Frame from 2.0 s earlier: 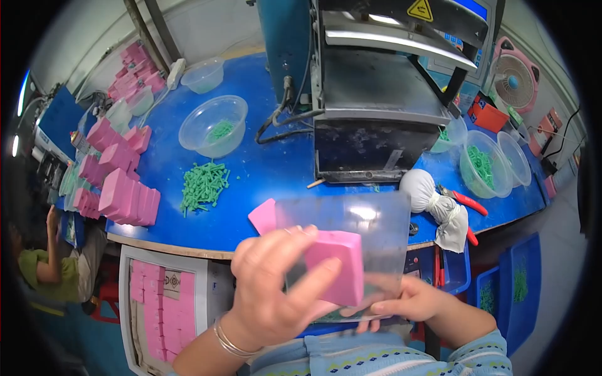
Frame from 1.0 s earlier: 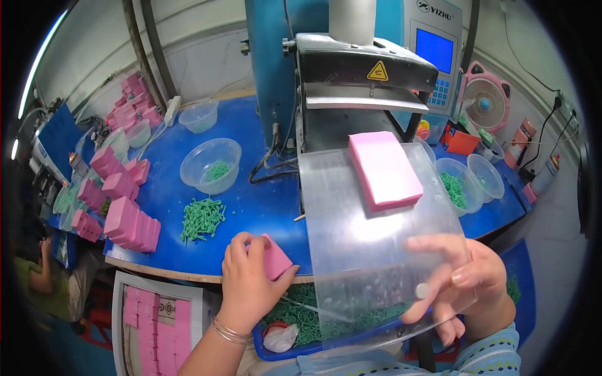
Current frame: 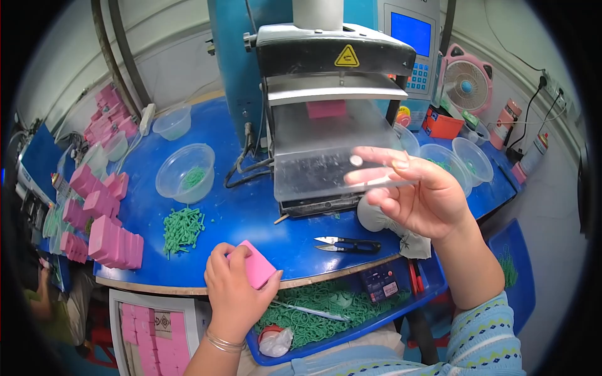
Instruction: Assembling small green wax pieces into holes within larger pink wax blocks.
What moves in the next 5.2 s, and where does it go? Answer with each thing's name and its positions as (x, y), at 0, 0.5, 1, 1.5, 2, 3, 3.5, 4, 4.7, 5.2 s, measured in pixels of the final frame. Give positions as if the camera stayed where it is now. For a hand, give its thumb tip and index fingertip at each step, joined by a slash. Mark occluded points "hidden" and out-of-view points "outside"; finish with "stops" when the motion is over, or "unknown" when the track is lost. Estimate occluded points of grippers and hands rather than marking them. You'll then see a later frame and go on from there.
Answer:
clear plastic plate: (337, 155) (343, 175) (331, 143) (335, 150) (326, 154) (338, 141) stops
pink mold block: (254, 264) (252, 265) (253, 265) (251, 265) (249, 265) (158, 330) (161, 316) stops
pink mold block: hidden hidden hidden hidden hidden hidden hidden (177, 328) (270, 320) (248, 324)
small green wax piece: hidden hidden hidden hidden hidden hidden hidden hidden (260, 323) (239, 308)
left hand: (271, 276)/(246, 253) (271, 276)/(244, 252) (263, 276)/(242, 254) (262, 277)/(241, 253) (262, 276)/(239, 253) (171, 331)/(149, 327) (166, 340)/(163, 334) (182, 337)/(165, 320) (294, 339)/(255, 295) (215, 294)/(243, 296)
right hand: (405, 157)/(363, 154) (418, 192)/(380, 197) (378, 153)/(348, 174) (376, 140)/(352, 180) (364, 146)/(344, 187) (405, 135)/(401, 160) (408, 140)/(403, 158) (306, 325)/(303, 298) (286, 298)/(262, 304) (278, 348)/(266, 320)

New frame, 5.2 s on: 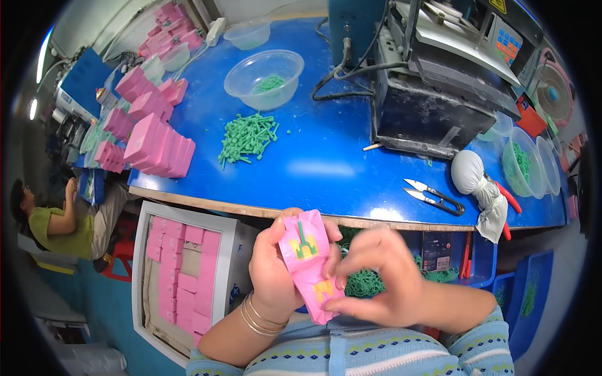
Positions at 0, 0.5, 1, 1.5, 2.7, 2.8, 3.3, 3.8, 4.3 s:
pink mold block: (311, 265) (323, 280) (320, 279) (326, 287) (321, 298) (322, 299) (324, 276) (321, 291) (338, 302)
small green wax piece: (303, 242) (324, 273) (319, 268) (339, 299) (329, 312) (330, 311) (364, 302) (373, 231) (360, 259)
left hand: (277, 219)/(313, 228) (298, 238)/(319, 227) (290, 233)/(320, 225) (302, 239)/(326, 232) (282, 249)/(312, 253) (282, 248)/(312, 253) (286, 241)/(314, 247) (300, 251)/(320, 265) (346, 283)/(353, 264)
right hand: (335, 302)/(339, 264) (330, 293)/(318, 264) (324, 284)/(313, 258) (329, 301)/(318, 287) (324, 309)/(321, 303) (326, 309)/(324, 302) (348, 301)/(349, 295) (385, 220)/(356, 225) (368, 254)/(337, 245)

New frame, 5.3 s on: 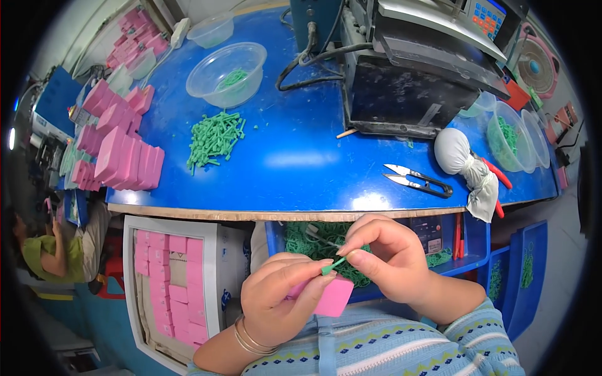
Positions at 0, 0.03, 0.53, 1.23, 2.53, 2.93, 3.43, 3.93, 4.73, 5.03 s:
clear plastic plate: (440, 58) (440, 58) (440, 58) (440, 58) (440, 58) (440, 58) (440, 58) (440, 58) (380, 255) (359, 268)
pink mold block: hidden hidden (413, 7) (413, 7) (413, 7) (413, 7) (413, 7) (413, 7) (360, 226) (301, 160)
pink mold block: (325, 293) (325, 293) (326, 295) (327, 294) (313, 265) (311, 260) (335, 267) (319, 257) hidden hidden
left hand: (328, 277)/(326, 258) (328, 278)/(326, 258) (325, 279)/(326, 264) (327, 278)/(329, 256) (222, 158)/(201, 134) (313, 299)/(324, 249) (316, 271)/(314, 259) (334, 282)/(310, 223) (350, 271)/(332, 183) (326, 202)/(285, 134)
right hand: (350, 259)/(343, 252) (350, 260)/(344, 252) (348, 275)/(351, 263) (347, 289)/(354, 276) (323, 275)/(307, 260) (348, 277)/(334, 257) (341, 279)/(344, 257) (388, 230)/(380, 198) (425, 302)/(376, 264) (410, 302)/(362, 275)

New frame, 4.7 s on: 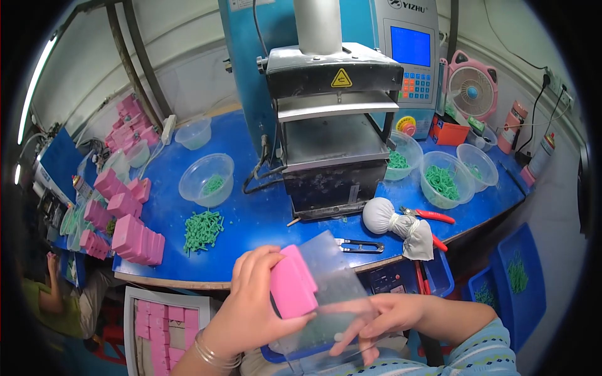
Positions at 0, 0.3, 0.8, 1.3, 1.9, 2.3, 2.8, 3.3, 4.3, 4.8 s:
clear plastic plate: (322, 301) (312, 314) (320, 308) (327, 295) (348, 211) (352, 195) (351, 205) (333, 288) (355, 250) (336, 152)
pink mold block: (293, 280) (258, 244) (257, 248) (257, 248) (264, 256) (265, 256) (260, 252) (260, 252) (265, 257) (260, 260)
pink mold block: hidden hidden (316, 309) (319, 259) (333, 147) (344, 138) (346, 142) (330, 278) (354, 182) (330, 119)
left hand: (301, 314)/(275, 257) (282, 271)/(247, 228) (315, 321)/(317, 311) (261, 270)/(241, 251) (278, 266)/(246, 237) (276, 267)/(248, 238) (280, 279)/(233, 237) (315, 304)/(308, 284) (275, 261)/(252, 240) (276, 272)/(247, 248)
right hand: (365, 330)/(326, 310) (359, 334)/(320, 321) (343, 339)/(323, 339) (385, 324)/(339, 308) (437, 218)/(366, 206) (433, 202)/(370, 188) (423, 242)/(370, 228) (369, 328)/(338, 318) (433, 277)/(375, 264) (397, 166)/(371, 161)

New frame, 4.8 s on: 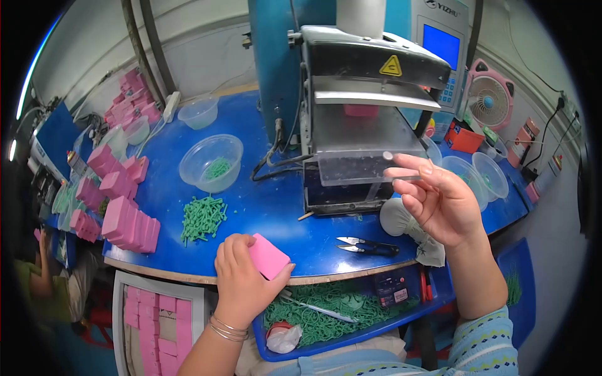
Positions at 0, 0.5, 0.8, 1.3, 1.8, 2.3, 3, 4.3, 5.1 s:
pink mold block: (267, 256) (125, 316) (161, 321) (166, 316) stops
pink mold block: (167, 347) (167, 347) (167, 347) (164, 344) (184, 317) (316, 301) (314, 297) (290, 333) (289, 337)
small green wax piece: hidden hidden hidden hidden hidden hidden (265, 312) (296, 329) (298, 338)
left hand: (282, 269)/(253, 242) (149, 322)/(114, 317) (173, 325)/(157, 319) (171, 349)/(162, 336) (183, 331)/(171, 319) (313, 342)/(302, 295) (251, 319)/(276, 294) (280, 314)/(286, 305) (281, 313)/(290, 301)
right hand: (428, 168)/(399, 159) (444, 151)/(428, 151) (447, 152)/(431, 153) (428, 147)/(410, 154) (296, 353)/(287, 324) (298, 322)/(316, 322) (305, 332)/(298, 310) (308, 320)/(294, 307) (295, 346)/(285, 330)

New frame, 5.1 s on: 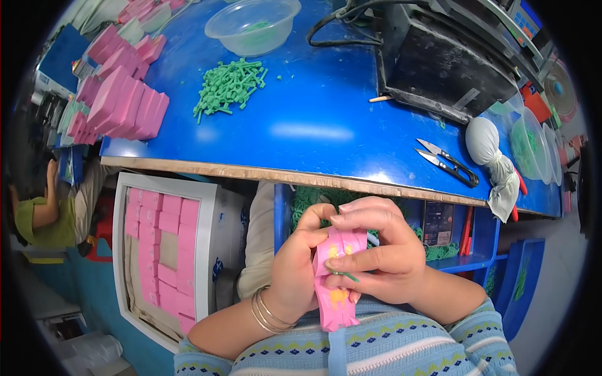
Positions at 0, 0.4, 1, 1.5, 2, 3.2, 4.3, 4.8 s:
pink mold block: (338, 276) (338, 277) (337, 265) (332, 294) (343, 276) (389, 280) (397, 293) (406, 284)
small green wax piece: (344, 275) (355, 286) (379, 283) (388, 222) (361, 238) (363, 220) (375, 247) (371, 234)
left hand: (324, 232)/(339, 216) (317, 229)/(330, 213) (313, 217)/(331, 218) (332, 236)/(347, 252) (358, 260)/(355, 234) (353, 228)/(351, 212) (353, 249)/(356, 238) (358, 257)/(351, 217)
right hand: (335, 285)/(331, 263) (345, 284)/(341, 273) (364, 287)/(366, 275) (397, 219)/(382, 216) (382, 234)/(362, 221) (373, 236)/(365, 235) (377, 256)/(383, 252) (388, 224)/(381, 252)

